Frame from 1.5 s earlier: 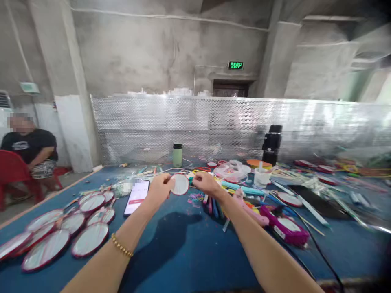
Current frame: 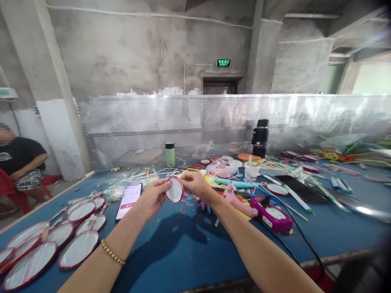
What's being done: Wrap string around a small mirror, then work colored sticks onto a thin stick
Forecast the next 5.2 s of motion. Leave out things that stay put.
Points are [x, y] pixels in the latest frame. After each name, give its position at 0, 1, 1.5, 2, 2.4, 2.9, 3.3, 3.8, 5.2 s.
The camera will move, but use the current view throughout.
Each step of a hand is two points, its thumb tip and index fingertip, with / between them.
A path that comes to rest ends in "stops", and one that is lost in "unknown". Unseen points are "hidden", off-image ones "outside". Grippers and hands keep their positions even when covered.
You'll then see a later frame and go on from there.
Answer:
small round red-rimmed mirror: [175, 190] [178, 196] [171, 188] [175, 191] [175, 191] [177, 190] [176, 189] [168, 185] [171, 182]
left hand: [176, 184]/[177, 182] [180, 187]/[182, 187] [171, 181]/[170, 180] [177, 183]/[176, 185] [176, 184]/[177, 187] [174, 184]/[176, 186] [172, 182]/[177, 175] [164, 179]/[170, 172] [164, 175]/[170, 170]
right hand: [175, 182]/[178, 185] [185, 176]/[181, 178] [177, 185]/[173, 176] [175, 188]/[171, 182] [175, 188]/[171, 184] [173, 190]/[173, 187] [171, 188]/[173, 186] [173, 187]/[171, 182] [176, 198]/[169, 188]

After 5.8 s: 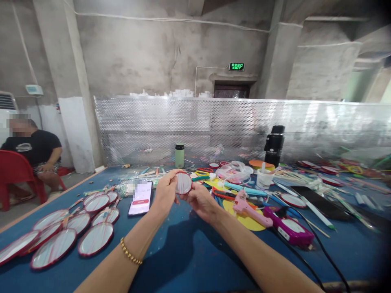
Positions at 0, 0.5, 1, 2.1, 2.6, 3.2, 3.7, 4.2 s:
small round red-rimmed mirror: [183, 183] [184, 184] [185, 186] [188, 191] [186, 193] [182, 191] [180, 191] [176, 185]
right hand: [188, 200]/[184, 190] [187, 194]/[183, 184] [185, 189]/[183, 179] [196, 180]/[192, 176] [202, 176]/[197, 176] [204, 183]/[198, 184] [204, 192]/[202, 196] [211, 171]/[207, 172]

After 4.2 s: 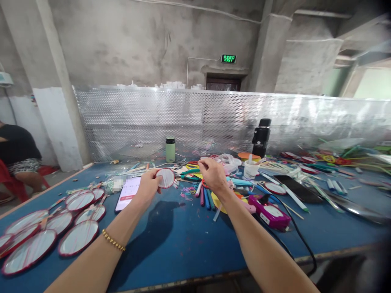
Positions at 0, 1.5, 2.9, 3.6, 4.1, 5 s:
small round red-rimmed mirror: [165, 178] [174, 187] [174, 192] [172, 198] [172, 202] [170, 201]
left hand: [163, 178]/[167, 173] [173, 184]/[177, 182] [173, 174]/[174, 186] [175, 178]/[177, 188] [177, 182]/[179, 183] [180, 183]/[178, 184]
right hand: [200, 163]/[197, 165] [188, 175]/[187, 180] [179, 181]/[179, 183] [181, 177]/[182, 181] [179, 182]/[178, 181] [177, 183]/[177, 182]

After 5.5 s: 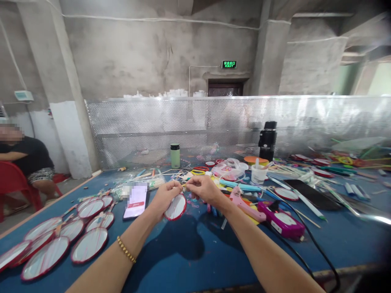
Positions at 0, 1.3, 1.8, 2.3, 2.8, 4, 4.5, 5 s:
small round red-rimmed mirror: [175, 207] [177, 208] [183, 210] [186, 199] [176, 212] [173, 206] [173, 204] [173, 208]
left hand: [184, 188]/[182, 191] [185, 190]/[185, 193] [188, 193]/[187, 198] [195, 186]/[192, 190] [188, 194]/[184, 199] [175, 188]/[176, 191] [171, 180]/[175, 184] [171, 183]/[175, 186]
right hand: [187, 187]/[186, 190] [186, 189]/[184, 191] [201, 173]/[199, 176] [202, 175]/[200, 178] [186, 194]/[185, 195] [185, 192]/[181, 191] [181, 192]/[178, 191] [173, 201]/[173, 200]

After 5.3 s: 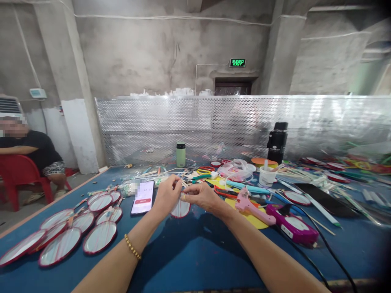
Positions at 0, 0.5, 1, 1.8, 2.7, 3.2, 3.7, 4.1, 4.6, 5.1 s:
small round red-rimmed mirror: [180, 206] [181, 207] [180, 207] [187, 197] [187, 195] [181, 186] [176, 182] stops
left hand: [179, 182]/[182, 186] [181, 183]/[183, 187] [181, 183]/[183, 188] [189, 188]/[192, 187] [184, 185]/[193, 184] [175, 178]/[183, 176] [169, 175]/[175, 171] [168, 175]/[176, 171] [169, 176]/[176, 172] [171, 176]/[178, 172]
right hand: [180, 198]/[181, 199] [180, 197]/[181, 202] [180, 198]/[184, 204] [190, 190]/[188, 192] [190, 188]/[192, 194] [190, 186]/[184, 183] [186, 193]/[185, 186] stops

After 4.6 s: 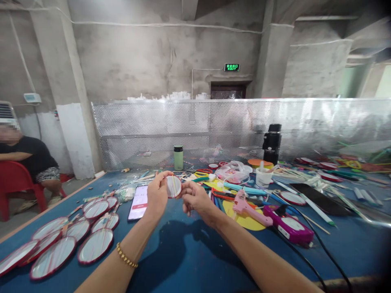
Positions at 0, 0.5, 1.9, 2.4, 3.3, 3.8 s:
small round red-rimmed mirror: [173, 186] [176, 186] [185, 196] stops
left hand: [166, 179]/[173, 175] [169, 180]/[175, 175] [179, 187]/[185, 186] stops
right hand: [185, 199]/[181, 191] [184, 199]/[180, 189] [188, 184]/[186, 188] [189, 186]/[188, 188] [189, 184]/[189, 188] [188, 185]/[192, 194]

